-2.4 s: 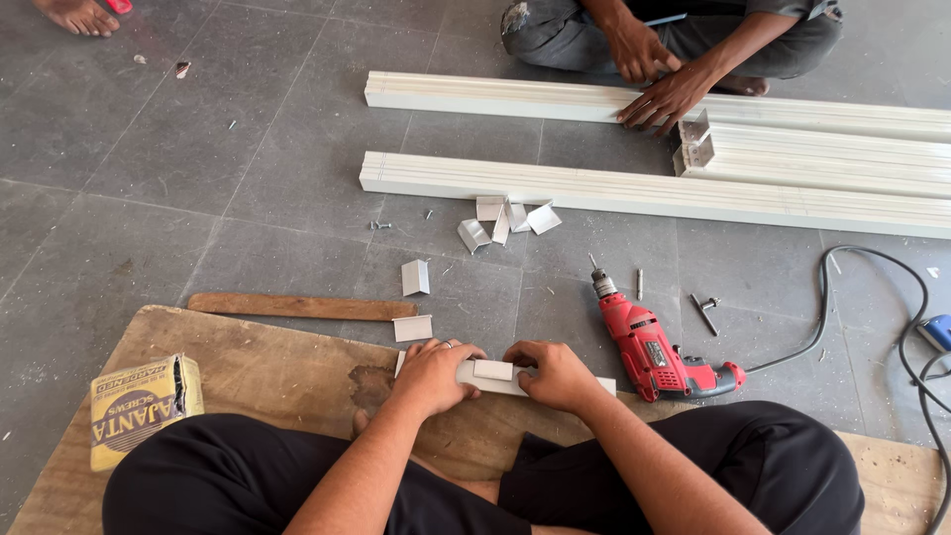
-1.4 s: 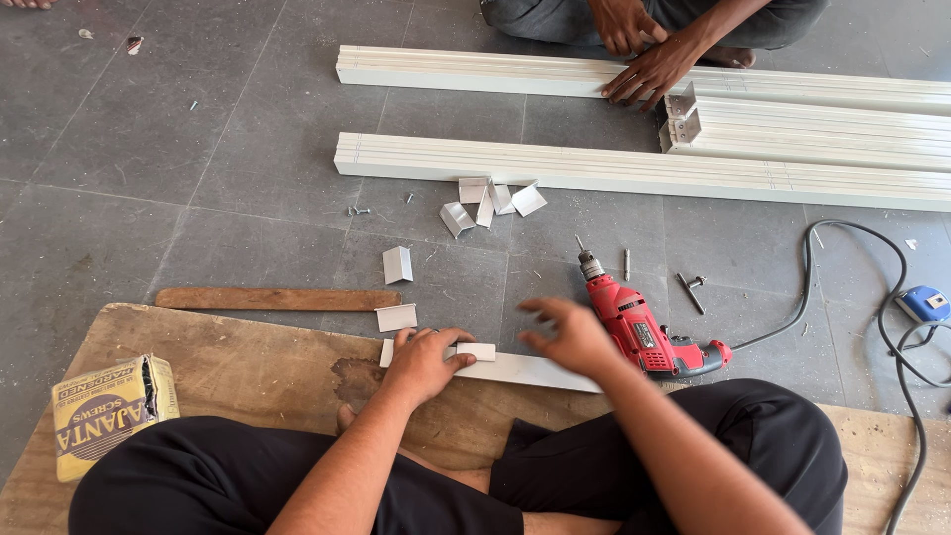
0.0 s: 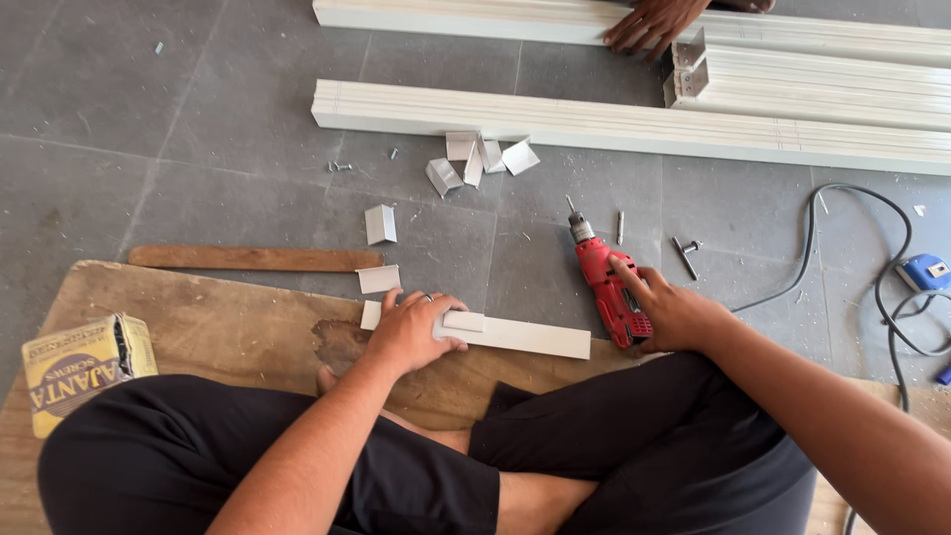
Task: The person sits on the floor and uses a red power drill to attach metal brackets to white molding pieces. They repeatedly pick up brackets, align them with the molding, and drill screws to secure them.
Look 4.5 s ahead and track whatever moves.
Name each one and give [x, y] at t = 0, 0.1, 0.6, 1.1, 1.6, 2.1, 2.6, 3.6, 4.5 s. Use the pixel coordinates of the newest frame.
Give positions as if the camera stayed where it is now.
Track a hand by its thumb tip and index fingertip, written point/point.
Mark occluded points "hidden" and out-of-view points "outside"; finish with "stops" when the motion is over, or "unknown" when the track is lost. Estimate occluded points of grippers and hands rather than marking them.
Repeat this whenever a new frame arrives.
red power drill: [615, 297] [615, 296] [643, 225] [536, 284] [519, 297] [535, 295] [497, 297] [464, 295] [462, 298]
right hand: [638, 358]/[613, 258] [647, 349]/[615, 256] [632, 228]/[649, 203] [536, 308]/[537, 254] [531, 320]/[521, 269] [525, 313]/[520, 277] [488, 328]/[495, 281] [480, 333]/[487, 271] [499, 332]/[469, 273]

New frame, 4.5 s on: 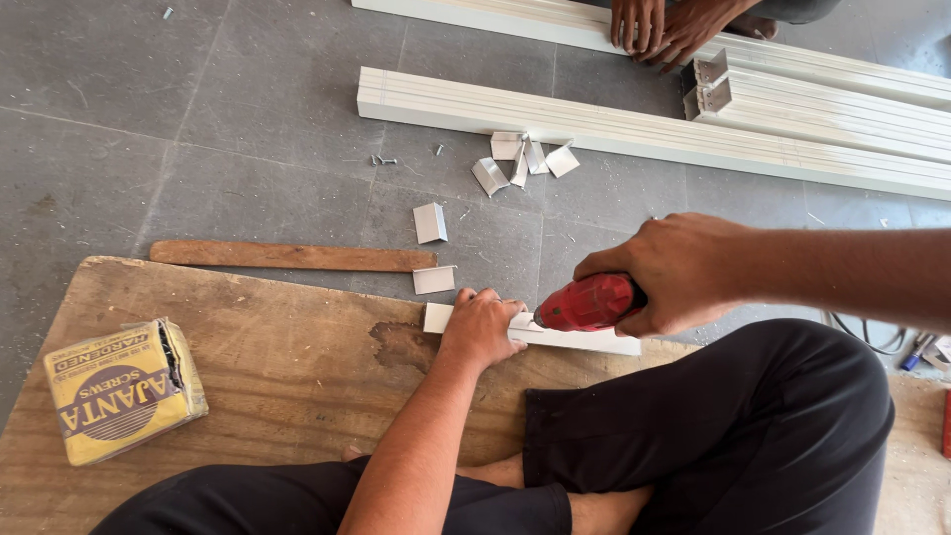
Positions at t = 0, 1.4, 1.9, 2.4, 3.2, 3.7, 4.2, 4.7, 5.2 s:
red power drill: [593, 303] [581, 317] [609, 295] [589, 298] [574, 304] [564, 306] stops
right hand: [625, 336]/[573, 277] [623, 342]/[561, 301] [633, 335]/[586, 270] [612, 336]/[571, 270] [613, 336]/[560, 280] [609, 331]/[549, 285] [606, 329]/[539, 291] stops

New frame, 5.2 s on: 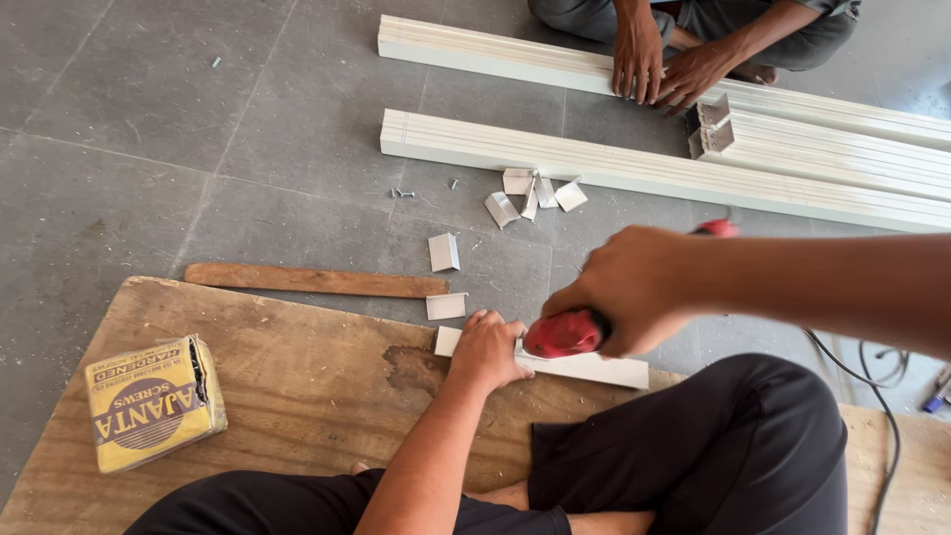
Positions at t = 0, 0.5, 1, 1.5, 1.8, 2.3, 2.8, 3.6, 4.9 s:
red power drill: [568, 333] [676, 260] [682, 251] [659, 262] [652, 265] [726, 234] [713, 235] [686, 243] [670, 246]
small metal angle bracket: [523, 349] [520, 350] [513, 351] [513, 355] [518, 343] [546, 282] [607, 270] [709, 248] [709, 248]
small metal angle bracket: [446, 306] [446, 306] [446, 306] [446, 306] [446, 306] [446, 306] [457, 301] [475, 292] [512, 284]
left hand: [531, 382]/[524, 336] [532, 358]/[522, 337] [515, 361]/[517, 326] [513, 370]/[515, 334] [516, 354]/[525, 321] [555, 293]/[544, 277] [478, 250]/[456, 217] [467, 286]/[470, 265] [496, 288]/[485, 254]
right hand: [607, 352]/[547, 323] [690, 276]/[676, 242] [703, 252]/[673, 249] [675, 260]/[651, 259] [668, 263]/[646, 265] [755, 237]/[716, 224] [745, 236]/[701, 224] [715, 241]/[671, 235] [693, 248]/[662, 249]

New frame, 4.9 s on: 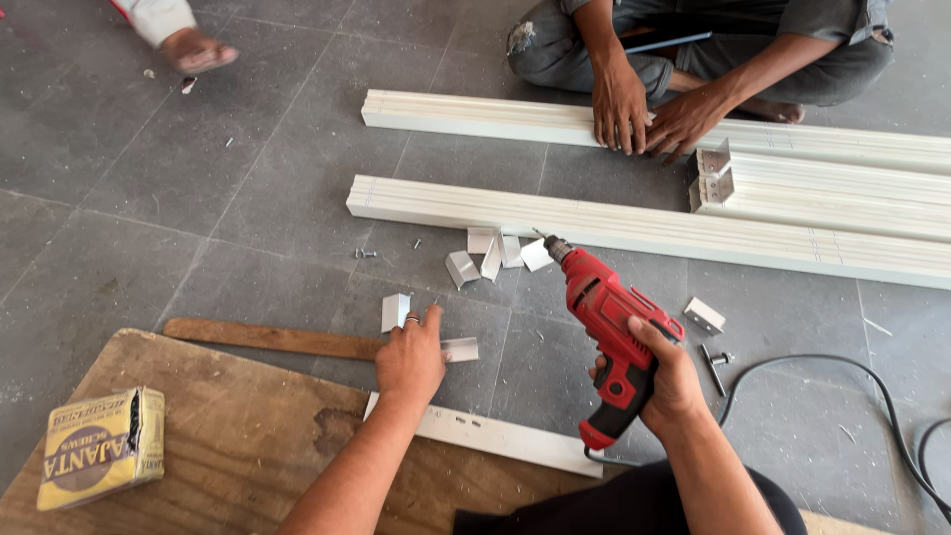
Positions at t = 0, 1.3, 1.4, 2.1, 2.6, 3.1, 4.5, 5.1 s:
small metal angle bracket: [459, 349] [359, 187] [359, 187] [361, 188] [360, 188] [357, 188] [443, 370] [445, 387]
left hand: [445, 352]/[435, 316] [345, 191]/[343, 185] [347, 192]/[343, 185] [348, 194]/[343, 187] [350, 194]/[344, 187] [347, 190]/[342, 189] [450, 379]/[443, 375] [433, 385]/[443, 383]

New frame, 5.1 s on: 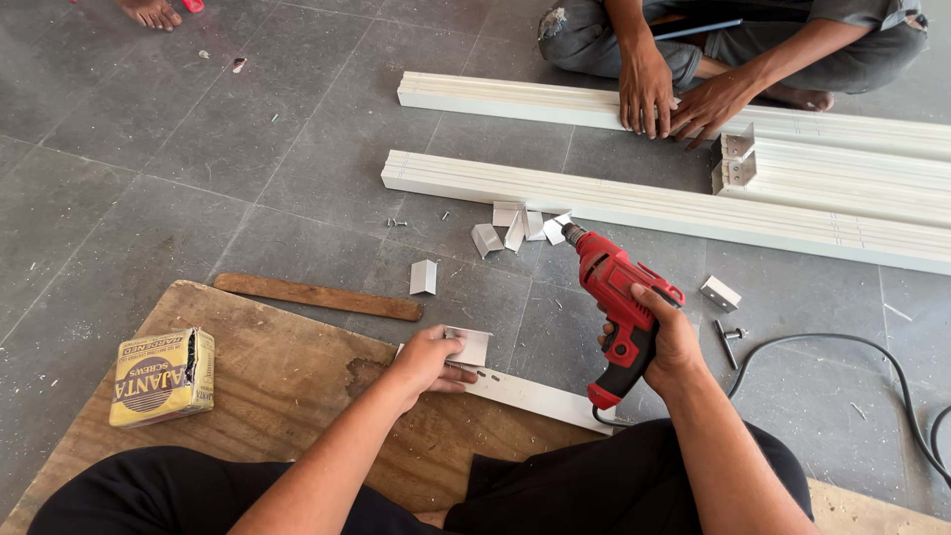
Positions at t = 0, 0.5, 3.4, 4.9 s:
red power drill: [624, 293] [623, 295] hidden [608, 243]
right hand: [636, 287]/[619, 283] [633, 287]/[617, 283] [758, 19]/[729, 37] [700, 136]/[683, 140]

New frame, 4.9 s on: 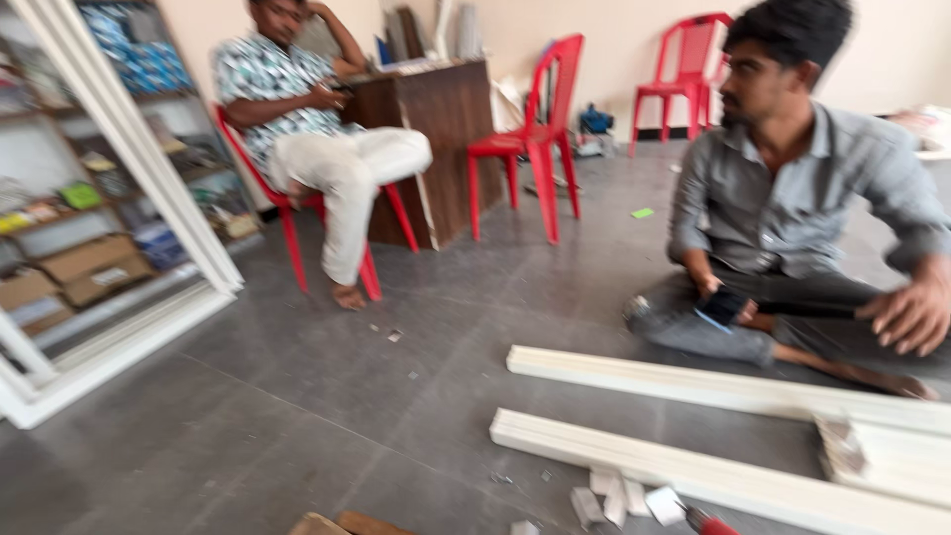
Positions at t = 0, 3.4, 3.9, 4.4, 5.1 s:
red power drill: [713, 526] hidden hidden outside outside
small metal angle bracket: hidden [499, 423] [500, 423] [502, 422] [553, 527]
left hand: [560, 471]/[584, 483] [495, 421]/[488, 417] [494, 418]/[487, 416] [497, 414]/[490, 410] [545, 533]/[544, 520]

